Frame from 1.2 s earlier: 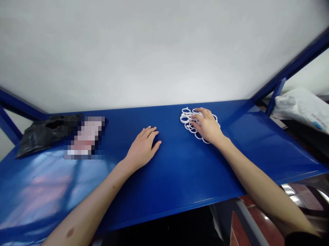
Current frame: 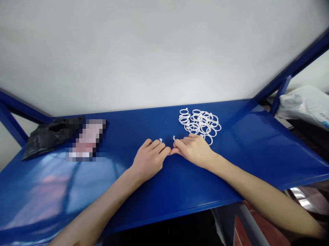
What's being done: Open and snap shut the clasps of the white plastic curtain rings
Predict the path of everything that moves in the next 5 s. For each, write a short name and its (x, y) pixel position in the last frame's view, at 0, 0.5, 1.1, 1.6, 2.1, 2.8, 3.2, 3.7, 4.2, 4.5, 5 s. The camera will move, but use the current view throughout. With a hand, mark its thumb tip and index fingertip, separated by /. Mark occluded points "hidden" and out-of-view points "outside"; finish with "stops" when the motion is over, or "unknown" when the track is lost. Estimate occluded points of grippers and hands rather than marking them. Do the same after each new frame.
white plastic curtain ring: (167, 144) (140, 128) (145, 129) stops
pair of white curtain rings: hidden hidden (170, 144) (170, 148) (167, 143) (137, 128) stops
white plastic curtain ring: hidden hidden hidden hidden hidden hidden (174, 139) (168, 144) (137, 126) stops
white plastic curtain ring: hidden hidden hidden hidden hidden hidden (178, 125) (178, 125) (178, 125) (178, 125) (171, 139)
white plastic curtain ring: hidden hidden hidden hidden hidden hidden (179, 133) (179, 133) (176, 136) (182, 121) (172, 139)
left hand: (166, 149)/(166, 154) (148, 136)/(149, 132) (170, 155)/(174, 154) (167, 156)/(169, 160) (166, 150)/(168, 152) (142, 134)/(145, 130) (166, 150)/(170, 143) (169, 149)/(163, 154) (143, 133)/(141, 128) (151, 136)/(150, 131) (162, 144)/(165, 136)
right hand: (169, 152)/(175, 146) (194, 134)/(194, 130) (174, 150)/(174, 152) (174, 153)/(174, 155) (173, 149)/(171, 149) (183, 131)/(184, 131) (176, 145)/(175, 145) (171, 149)/(172, 152) (179, 139)/(179, 140) (184, 126)/(182, 127) (174, 147)/(173, 147)

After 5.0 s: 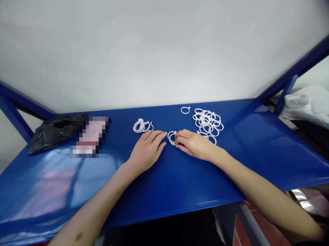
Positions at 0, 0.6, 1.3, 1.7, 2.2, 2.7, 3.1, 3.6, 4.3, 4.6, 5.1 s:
white plastic curtain ring: (173, 137) (171, 151) (168, 142) (169, 144) (169, 143) (142, 125) (139, 124) hidden hidden hidden hidden
white plastic curtain ring: (174, 137) (182, 126) (174, 134) (171, 142) (171, 142) (145, 124) (141, 125) hidden hidden hidden hidden
small bunch of white curtain rings: hidden hidden hidden hidden hidden hidden (215, 139) (196, 143) (202, 129) (197, 131) (172, 143)
left hand: (164, 143)/(167, 135) (166, 148)/(171, 147) (168, 148)/(168, 145) (168, 149)/(167, 147) (169, 146)/(163, 152) (147, 131)/(147, 132) (146, 133)/(144, 130) (143, 133)/(134, 129) (147, 133)/(148, 131) (158, 140)/(160, 140) (168, 154)/(168, 146)
right hand: (176, 145)/(175, 145) (182, 136)/(179, 135) (178, 142)/(175, 141) (170, 150)/(170, 148) (172, 146)/(172, 149) (205, 130)/(203, 130) (213, 146)/(210, 145) (196, 149)/(197, 149) (200, 133)/(202, 133) (196, 135)/(196, 135) (172, 154)/(172, 146)

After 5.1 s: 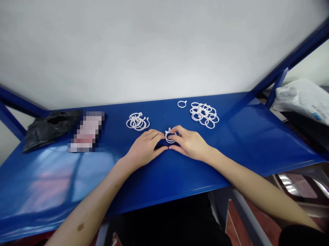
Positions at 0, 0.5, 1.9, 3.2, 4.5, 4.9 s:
small bunch of white curtain rings: (170, 136) (172, 138) (171, 140) (137, 120) hidden hidden
left hand: (167, 146)/(166, 139) (169, 145)/(168, 136) (173, 146)/(168, 150) (147, 125)/(145, 117) (167, 143)/(169, 141) (161, 137)/(162, 137)
right hand: (170, 146)/(170, 139) (173, 147)/(173, 140) (174, 145)/(175, 148) (198, 125)/(199, 129) (175, 142)/(173, 143) (177, 144)/(174, 146)

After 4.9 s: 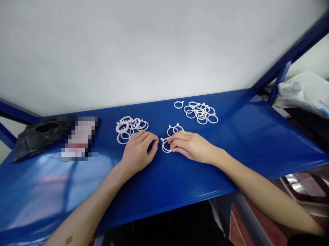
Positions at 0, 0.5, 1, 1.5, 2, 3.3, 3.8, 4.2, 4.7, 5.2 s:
white plastic curtain ring: (168, 145) (170, 145) (170, 145) (179, 129) (171, 128) (165, 141) (163, 135) (131, 123) hidden hidden
white plastic curtain ring: (172, 132) (172, 132) (172, 132) (172, 132) (170, 131) (164, 142) (162, 137) (131, 125) hidden hidden
white plastic curtain ring: (178, 131) (178, 131) (178, 131) (178, 131) (172, 130) (165, 142) (164, 136) (132, 124) hidden hidden
left hand: (157, 141)/(158, 140) (166, 150)/(166, 148) (164, 148)/(164, 148) (162, 144)/(162, 143) (164, 144)/(165, 143) (163, 147)/(161, 153) (162, 142)/(161, 148) (141, 130)/(141, 128) (136, 127)/(131, 129) (152, 137)/(152, 137)
right hand: (173, 148)/(170, 150) (173, 147)/(173, 145) (171, 152)/(172, 152) (180, 137)/(180, 135) (173, 135)/(172, 134) (169, 147)/(169, 149) (168, 143)/(167, 143) (198, 121)/(201, 116) (196, 123)/(196, 124) (195, 116)/(195, 116)

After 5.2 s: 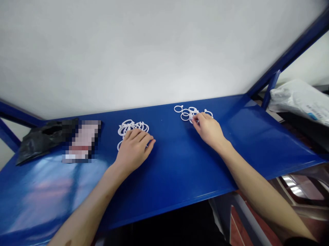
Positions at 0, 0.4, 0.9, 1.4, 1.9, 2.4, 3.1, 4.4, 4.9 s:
small bunch of white curtain rings: (195, 118) (186, 116) (162, 139) (162, 139) (140, 129) hidden hidden hidden hidden
small bunch of white curtain rings: hidden hidden hidden hidden hidden (198, 115) (179, 124) (162, 149) (162, 142)
left hand: (153, 140)/(153, 140) (158, 143)/(157, 144) (164, 148)/(162, 149) (160, 144)/(160, 150) (144, 136)/(151, 134) (148, 138)/(147, 135) (149, 136)/(145, 133) (166, 159)/(164, 153) (166, 149)/(161, 155)
right hand: (193, 120)/(194, 120) (185, 118)/(185, 120) (166, 146)/(167, 148) (167, 145)/(168, 148) (197, 124)/(200, 121) (196, 119)/(197, 118) (182, 129)/(180, 130) (170, 154)/(165, 157) (169, 148)/(170, 152)

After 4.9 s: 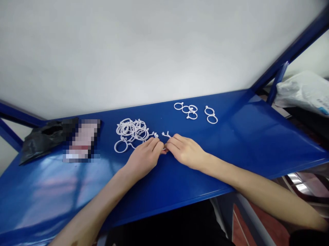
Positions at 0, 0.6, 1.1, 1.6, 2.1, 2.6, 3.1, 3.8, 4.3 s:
small bunch of white curtain rings: (161, 141) (134, 126) hidden hidden hidden hidden hidden hidden hidden
white plastic curtain ring: (212, 120) (212, 120) (216, 103) (201, 107) (194, 107) (199, 107) (195, 116) (185, 116) (167, 136)
white plastic curtain ring: (209, 111) (209, 111) (209, 111) (201, 108) (194, 108) (199, 108) (195, 118) (185, 116) (167, 137)
white plastic curtain ring: (193, 109) (193, 109) (193, 109) (193, 109) (193, 109) (193, 109) (195, 119) (186, 117) (167, 138)
white plastic curtain ring: (192, 115) (192, 115) (192, 115) (192, 115) (192, 115) (192, 115) (192, 115) (185, 119) (167, 138)
left hand: (165, 147)/(160, 153) (145, 134)/(146, 130) (143, 132)/(142, 132) (147, 134)/(147, 135) (150, 136)/(149, 136) (150, 137)/(150, 137) (150, 137)/(151, 138) (153, 139)/(154, 139) (165, 147)/(166, 144)
right hand: (168, 146)/(170, 150) (216, 110)/(215, 111) (216, 107)/(214, 106) (204, 112)/(202, 113) (197, 111)/(196, 112) (199, 113)/(198, 113) (199, 122)/(197, 122) (188, 122)/(187, 124) (170, 144)/(171, 145)

